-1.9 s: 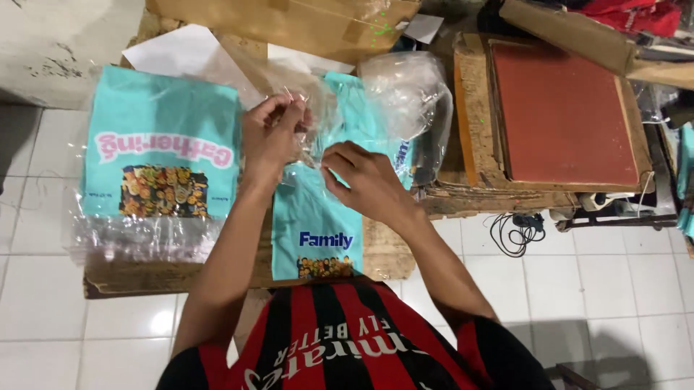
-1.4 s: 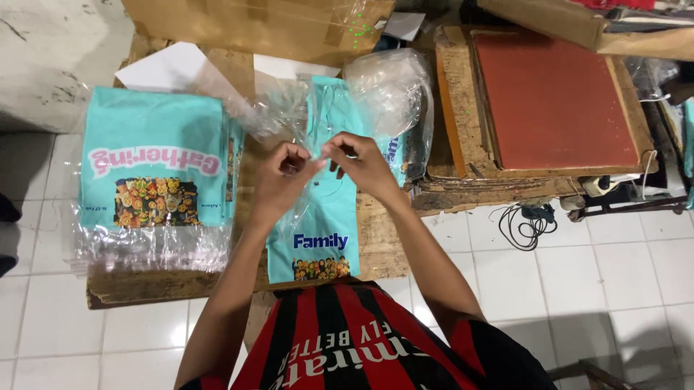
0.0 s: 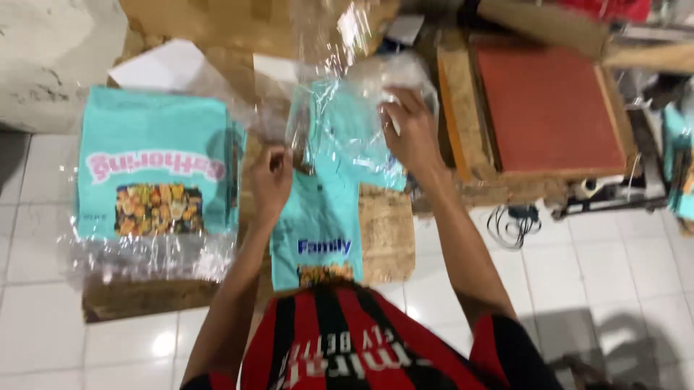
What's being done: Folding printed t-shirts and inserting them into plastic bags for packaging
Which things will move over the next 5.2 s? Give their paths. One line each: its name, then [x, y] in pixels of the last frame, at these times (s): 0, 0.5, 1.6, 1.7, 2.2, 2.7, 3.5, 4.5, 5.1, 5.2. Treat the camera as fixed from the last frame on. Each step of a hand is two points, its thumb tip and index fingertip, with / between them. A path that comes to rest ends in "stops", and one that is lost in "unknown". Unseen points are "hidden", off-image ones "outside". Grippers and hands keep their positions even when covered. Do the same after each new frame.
folded turquoise printed t-shirt: [317, 233] [317, 233] [319, 238] [322, 244] [319, 232] [327, 237] [350, 218] [363, 191] [341, 189] [345, 190]
clear plastic bag: [334, 92] [316, 127] [331, 163] [331, 163] [331, 163] [331, 163] [351, 141] [339, 137] [333, 160] [334, 162]
left hand: [286, 150]/[288, 148] [302, 178]/[272, 164] [304, 259]/[284, 252] [302, 265]/[284, 255] [314, 280]/[307, 258] [314, 220]/[316, 198] [326, 149]/[323, 156] [328, 175]/[340, 165] [367, 232]/[363, 214] [333, 221]/[315, 215]
right hand: [383, 105]/[382, 107] [330, 140]/[330, 140] [341, 245]/[340, 241] [341, 250]/[343, 242] [297, 247]/[336, 237] [314, 274]/[335, 249] [381, 269]/[374, 246] [389, 216]/[381, 192] [365, 235]/[360, 220] [369, 234]/[365, 213]

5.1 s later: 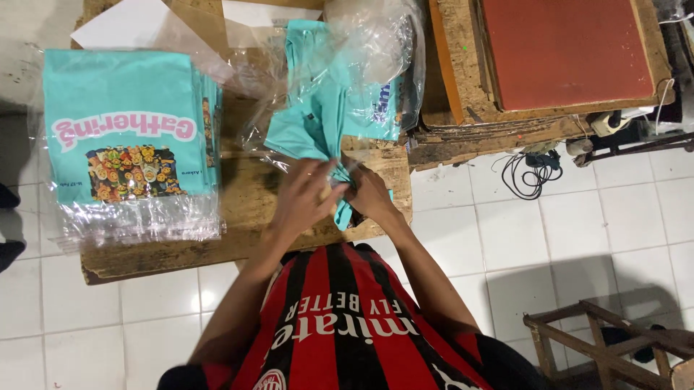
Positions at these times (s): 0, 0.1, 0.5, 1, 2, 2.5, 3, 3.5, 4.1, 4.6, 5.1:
folded turquoise printed t-shirt: [318, 141] [319, 141] [314, 148] [313, 165] [298, 174] [305, 185] [312, 192] [327, 197] [306, 193] [305, 195] [343, 201]
clear plastic bag: [304, 108] [304, 110] [303, 124] [302, 153] [299, 180] [305, 192] [319, 193] [326, 201] [309, 200] [307, 201] [348, 209]
left hand: [341, 183]/[335, 164] [300, 173]/[283, 168] [301, 169]/[305, 183] [324, 191]/[320, 197] [314, 219]/[313, 224] [316, 228]/[308, 226] [366, 246]/[370, 229] [363, 252]/[363, 248] [274, 248]/[273, 252] [280, 225]/[269, 222] [316, 227]/[307, 220]
right hand: [347, 188]/[342, 173] [348, 187]/[343, 165] [338, 193]/[345, 169] [340, 197]/[333, 170] [307, 214]/[317, 170] [323, 214]/[327, 186] [311, 203]/[312, 178] [306, 156]/[321, 143] [366, 251]/[365, 251] [348, 191]/[355, 188] [362, 173]/[363, 165]

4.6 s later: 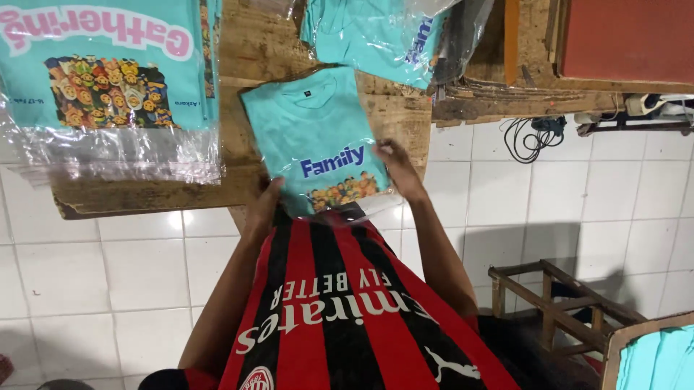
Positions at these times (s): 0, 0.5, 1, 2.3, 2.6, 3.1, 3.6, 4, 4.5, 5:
folded turquoise printed t-shirt: [319, 143] [372, 163] [335, 144] [359, 149] [350, 151] [285, 109] outside [112, 45] [84, 32] [95, 34]
clear plastic bag: [321, 149] [376, 172] [326, 146] [353, 158] [348, 159] [283, 124] [170, 14] [116, 60] [88, 52] [97, 51]
left hand: [290, 174]/[276, 167] [337, 187]/[322, 175] [268, 224]/[288, 229] [298, 155]/[299, 145] [284, 152]/[296, 127] [158, 95]/[173, 84] [194, 79]/[204, 89] [238, 118]/[244, 120] [104, 211]/[117, 220] outside
right hand: [370, 147]/[376, 142] [407, 139]/[406, 127] [378, 114]/[382, 127] [384, 186]/[389, 178] [393, 165]/[402, 154] [334, 98]/[359, 70] outside [10, 36]/outside [51, 29]/outside [174, 66]/[182, 58]

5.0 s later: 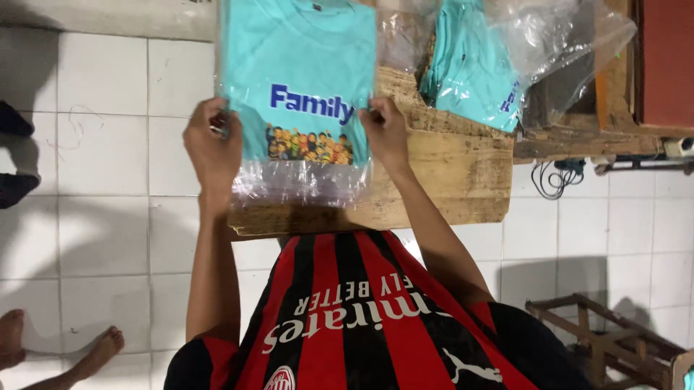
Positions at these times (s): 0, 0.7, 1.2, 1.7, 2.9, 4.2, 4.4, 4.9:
bagged turquoise printed t-shirt: [475, 67] [475, 67] [475, 67] [475, 67] [480, 76] [458, 125] [467, 119] [309, 63]
left hand: [237, 115]/[229, 102] [459, 223]/[477, 216] outside [476, 179]/[487, 180] [444, 99]/[436, 93] [419, 117]/[401, 114] [413, 96]/[388, 107] outside
right hand: [362, 110]/[367, 104] [426, 144]/[428, 128] [514, 208]/[507, 201] [517, 69]/[546, 55] [502, 113]/[511, 125] [494, 146]/[490, 146] [515, 137]/[520, 143] [355, 143]/[334, 151]

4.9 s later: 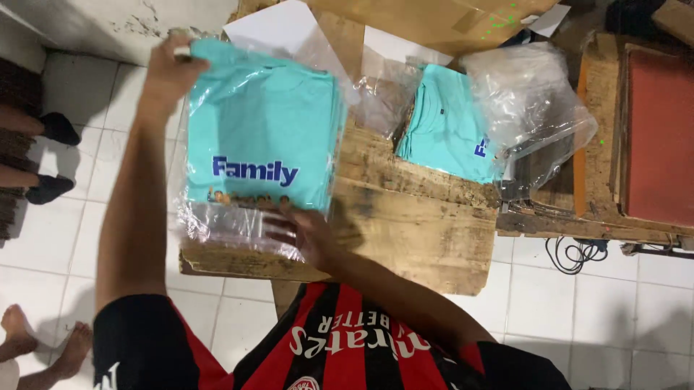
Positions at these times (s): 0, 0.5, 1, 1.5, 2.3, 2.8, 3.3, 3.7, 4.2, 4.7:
bagged turquoise printed t-shirt: [260, 132] [262, 136] [254, 134] [270, 142] stops
clear plastic bag: [374, 95] [374, 95] [374, 95] [374, 95] [383, 83] [385, 56] [394, 59] [404, 62] [410, 29] [394, 30]
left hand: [209, 63]/[197, 43] [258, 102]/[228, 65] [279, 129]/[267, 102] [412, 241]/[415, 236] [390, 72]/[391, 80] [380, 5]/[375, 7] unknown
right hand: [283, 209]/[268, 213] [299, 204]/[303, 165] [375, 202]/[371, 191] [510, 200]/[500, 197] [490, 241]/[485, 231] [481, 231]/[476, 222] [467, 199]/[458, 193] [428, 50]/[426, 51] [404, 29]/[404, 33] [412, 53]/[407, 57]

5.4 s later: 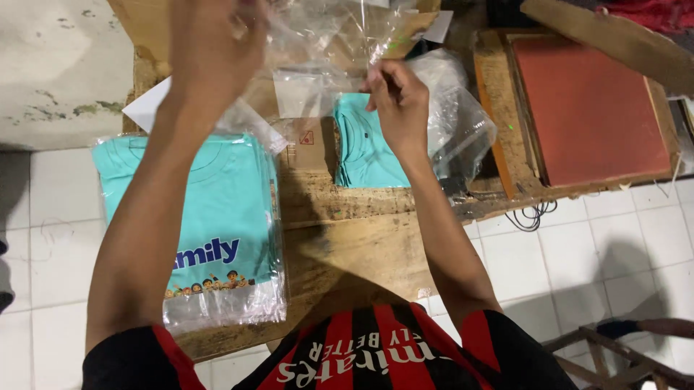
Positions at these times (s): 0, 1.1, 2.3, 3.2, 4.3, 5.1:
clear plastic bag: [325, 38] [398, 250] [413, 165] [430, 261] [497, 272] [447, 260]
left hand: [270, 24]/[274, 28] [397, 235]/[393, 230] [375, 208]/[370, 210] [427, 226]/[432, 219] [440, 229]/[445, 224] [468, 274]/[474, 268]
right hand: [376, 76]/[372, 72] [420, 238]/[404, 243] [400, 190]/[407, 191] [424, 239]/[422, 228] [489, 273]/[483, 272] [420, 264]/[409, 261]

